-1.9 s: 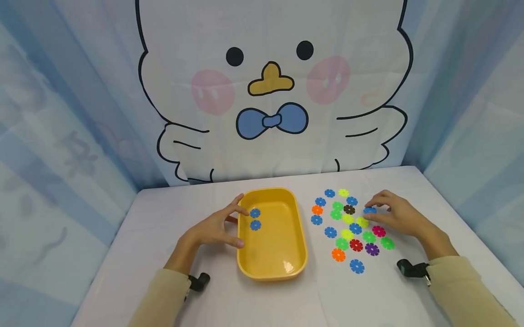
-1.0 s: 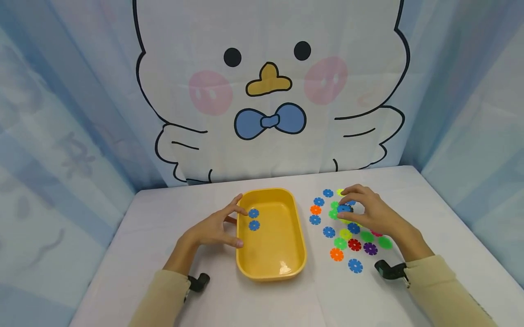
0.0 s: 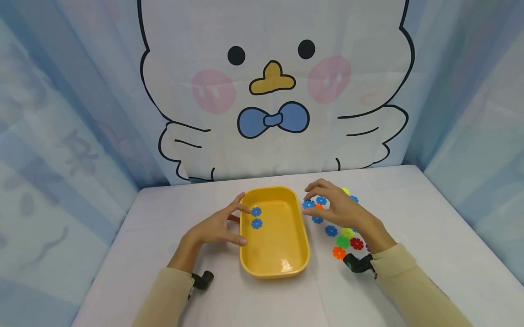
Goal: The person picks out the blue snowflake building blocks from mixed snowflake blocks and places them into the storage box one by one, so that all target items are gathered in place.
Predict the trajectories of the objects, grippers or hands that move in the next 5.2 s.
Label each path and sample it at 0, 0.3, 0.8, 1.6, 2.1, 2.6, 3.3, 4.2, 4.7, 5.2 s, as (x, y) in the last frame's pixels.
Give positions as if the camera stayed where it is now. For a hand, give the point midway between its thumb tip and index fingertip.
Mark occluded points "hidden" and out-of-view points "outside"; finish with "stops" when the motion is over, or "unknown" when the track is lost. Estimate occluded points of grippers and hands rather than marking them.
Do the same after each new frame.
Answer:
blue snowflake block: (309, 204) (297, 206) (281, 212) (261, 205) (258, 214) (254, 226) (256, 230) (257, 233) stops
right hand: (305, 208) (294, 209) (277, 215) (259, 209) (255, 218) (251, 230) (253, 234) (254, 234) (255, 233) (268, 220)

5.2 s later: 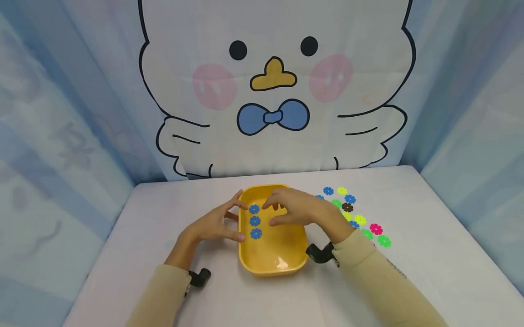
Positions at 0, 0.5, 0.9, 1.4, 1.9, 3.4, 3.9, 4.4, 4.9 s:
right hand: (267, 218) (289, 212) (303, 208) (320, 205) (335, 207) (352, 198) stops

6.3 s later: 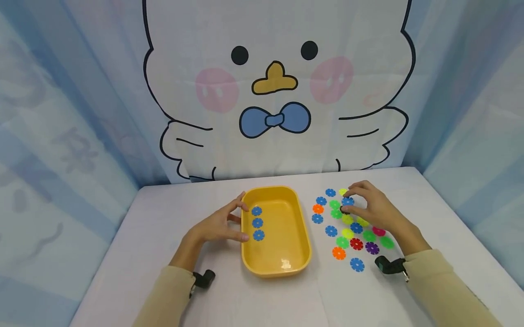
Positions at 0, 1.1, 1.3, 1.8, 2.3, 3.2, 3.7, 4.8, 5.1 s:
blue snowflake block: (348, 202) (305, 200) (295, 203) (277, 213) (264, 226) (259, 242) (258, 245) stops
right hand: (344, 203) (302, 204) (293, 206) (275, 217) (263, 229) (256, 246) (254, 249) (255, 248) (260, 239)

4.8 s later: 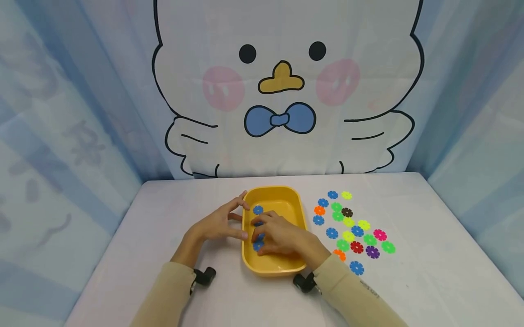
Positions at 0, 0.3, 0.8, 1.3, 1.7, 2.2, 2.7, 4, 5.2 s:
right hand: (256, 247) (261, 237) (278, 236) (299, 231) (327, 227) (341, 228) (348, 232) (355, 264) (349, 268)

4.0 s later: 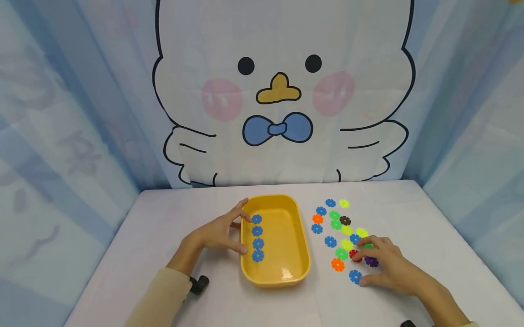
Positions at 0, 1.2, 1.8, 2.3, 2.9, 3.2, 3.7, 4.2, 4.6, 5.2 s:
blue snowflake block: (355, 276) (356, 274) (357, 274) (347, 253) (332, 233) (320, 224) (307, 217) (294, 212) (282, 202) (276, 199)
right hand: (354, 272) (348, 275) (351, 278) (342, 257) (327, 236) (317, 227) (303, 221) (291, 214) (280, 205) (273, 202)

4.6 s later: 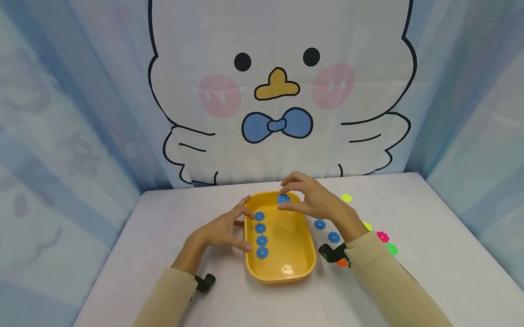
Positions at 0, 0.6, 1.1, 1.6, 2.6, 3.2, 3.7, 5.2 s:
blue snowflake block: (283, 199) (277, 196) (270, 198) (265, 210) (261, 245) (262, 256) (262, 264) (263, 266)
right hand: (281, 203) (275, 200) (268, 200) (262, 211) (259, 249) (259, 261) (258, 267) (296, 237)

